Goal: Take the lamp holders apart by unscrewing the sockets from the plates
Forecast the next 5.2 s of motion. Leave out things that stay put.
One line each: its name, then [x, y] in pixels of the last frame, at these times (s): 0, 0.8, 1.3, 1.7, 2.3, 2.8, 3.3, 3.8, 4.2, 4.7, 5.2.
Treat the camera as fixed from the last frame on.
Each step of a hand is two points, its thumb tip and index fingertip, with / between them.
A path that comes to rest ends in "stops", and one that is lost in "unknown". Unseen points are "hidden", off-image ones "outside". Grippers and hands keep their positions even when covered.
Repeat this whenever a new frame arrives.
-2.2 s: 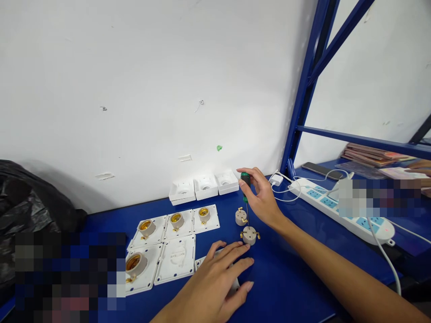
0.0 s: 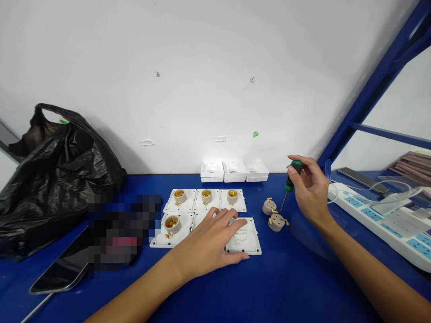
white square plate: [242, 236] [250, 256] [235, 235] [248, 235] [248, 235] [248, 235] [239, 230] [236, 230] [242, 235] stops
white square plate: [204, 226] [204, 226] [204, 226] [207, 236] [213, 240] [209, 230] [204, 229] stops
ceramic and brass lamp socket: [172, 224] [172, 224] [172, 224] [172, 224] [172, 224] [172, 224] [172, 224] [172, 224] [167, 223] [220, 219] [241, 230]
left hand: [247, 258]/[248, 227] [264, 294]/[251, 242] [235, 258]/[235, 222] [209, 258]/[223, 222] [214, 263]/[228, 223] [204, 251]/[230, 227] [237, 247]/[238, 238] [221, 249]/[227, 226] [167, 231]/[178, 216] [232, 237]/[222, 224] [250, 244]/[239, 234]

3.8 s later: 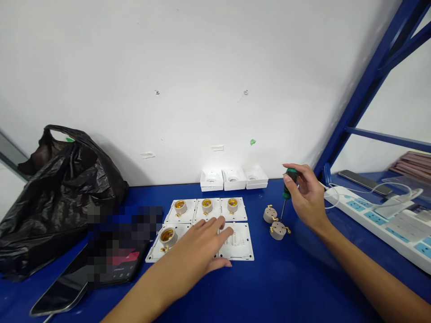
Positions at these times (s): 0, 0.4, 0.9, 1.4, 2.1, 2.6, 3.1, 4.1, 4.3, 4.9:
green-handled screwdriver: [288, 185] [287, 186] [288, 186] [289, 185] [288, 186] [286, 189] [258, 216] [256, 216] [259, 214] [249, 216]
white square plate: [236, 241] [242, 247] [242, 247] [242, 247] [256, 253] [247, 250] [244, 249] [245, 252] stops
ceramic and brass lamp socket: [168, 237] [168, 237] [226, 238] [249, 245] [257, 247] [246, 244] [241, 242] [242, 244] stops
left hand: [224, 260]/[229, 236] [169, 244]/[179, 228] [232, 248]/[223, 235] [252, 255]/[241, 244] [263, 261]/[251, 246] [247, 278]/[245, 240] [249, 269]/[247, 239] [249, 268]/[245, 241] [249, 268]/[244, 243] [250, 269]/[245, 245]
right hand: [285, 176]/[282, 167] [284, 178]/[280, 168] [285, 178]/[281, 169] [286, 177]/[282, 168] [284, 177]/[280, 168] [289, 181]/[290, 169] [255, 217]/[255, 198] [249, 211]/[246, 195] [248, 206]/[246, 196] [254, 213]/[238, 195]

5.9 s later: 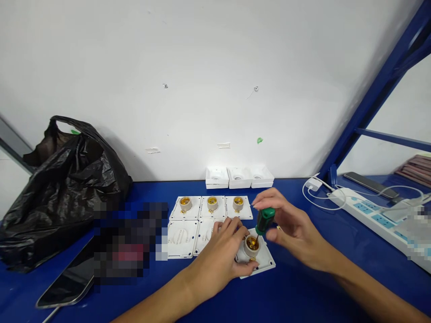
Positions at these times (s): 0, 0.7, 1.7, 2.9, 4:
green-handled screwdriver: [263, 223] [262, 221] [264, 223] [261, 225] [266, 234]
white square plate: [253, 254] [253, 259] [256, 269] stops
ceramic and brass lamp socket: [251, 247] [251, 253] [254, 264] stops
left hand: [255, 266]/[251, 245] [252, 274]/[251, 254] [252, 286]/[251, 265] [253, 290]/[252, 266] [253, 286]/[259, 263]
right hand: [266, 227]/[254, 208] [268, 221]/[253, 203] [269, 221]/[259, 204] [269, 223]/[253, 206] [269, 245]/[256, 223]

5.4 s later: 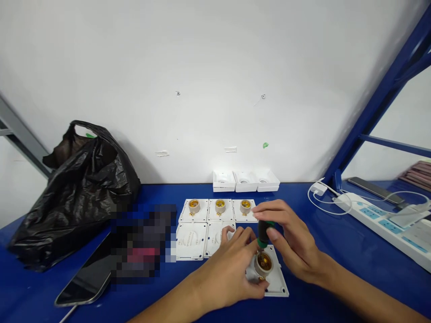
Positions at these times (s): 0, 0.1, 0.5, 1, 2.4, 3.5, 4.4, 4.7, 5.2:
green-handled screwdriver: [263, 235] [268, 234] [265, 234] [267, 230] [268, 228] [267, 224] [271, 225] [276, 223] [274, 224]
left hand: [266, 288]/[264, 257] [267, 288]/[263, 257] [264, 285]/[264, 254] [264, 281]/[265, 255] [268, 274]/[265, 258] [269, 288]/[262, 257] [267, 276]/[260, 260] stops
right hand: [265, 233]/[253, 217] [267, 233]/[261, 216] [266, 237]/[257, 218] [271, 229]/[262, 212] [274, 226]/[263, 216] [269, 228]/[261, 209] [275, 220]/[264, 209] [278, 218]/[267, 206] [273, 221]/[265, 206]

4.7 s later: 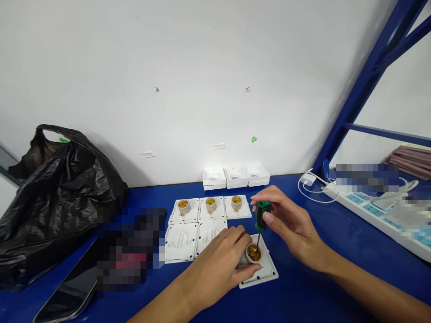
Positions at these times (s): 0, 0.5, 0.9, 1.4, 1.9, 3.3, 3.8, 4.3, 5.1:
green-handled screwdriver: [261, 219] [260, 221] [258, 222] [258, 219] [261, 226] [261, 216] [281, 182] [286, 181] [289, 181]
white square plate: [255, 262] [255, 262] [255, 262] [254, 262] [254, 263] [254, 264] [260, 269] stops
ceramic and brass lamp socket: [252, 256] [252, 256] [252, 256] [252, 253] [253, 253] [251, 251] [250, 242] [289, 244] [296, 244]
left hand: [259, 270]/[251, 256] [259, 270]/[251, 256] [259, 269]/[252, 256] [260, 267]/[252, 256] [260, 265]/[255, 251] [256, 260]/[253, 252] [254, 252]/[257, 234] [276, 255]/[297, 245] [297, 258]/[307, 244]
right hand: [264, 214]/[252, 202] [260, 217]/[250, 203] [259, 222]/[247, 207] [264, 217]/[251, 207] [267, 227]/[252, 218] [265, 211]/[252, 201] [287, 169]/[282, 162] [288, 172]/[283, 165] [290, 172]/[284, 164]

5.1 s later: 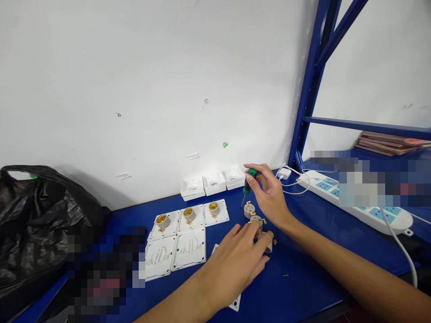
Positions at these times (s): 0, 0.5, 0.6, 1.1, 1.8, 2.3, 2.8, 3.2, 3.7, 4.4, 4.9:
ceramic and brass lamp socket: [265, 242] [265, 248] [267, 254] [269, 255] [282, 267] [265, 248] [257, 239] [262, 249] [268, 259] [256, 243] [268, 243]
left hand: [266, 256]/[274, 240] [268, 264]/[268, 248] [271, 276]/[269, 249] [279, 277]/[277, 243] [293, 281]/[294, 260] [272, 259]/[279, 245] [266, 248]/[271, 237] [270, 255]/[276, 245] [271, 274]/[279, 255] [258, 252]/[268, 238] [270, 254]/[277, 236]

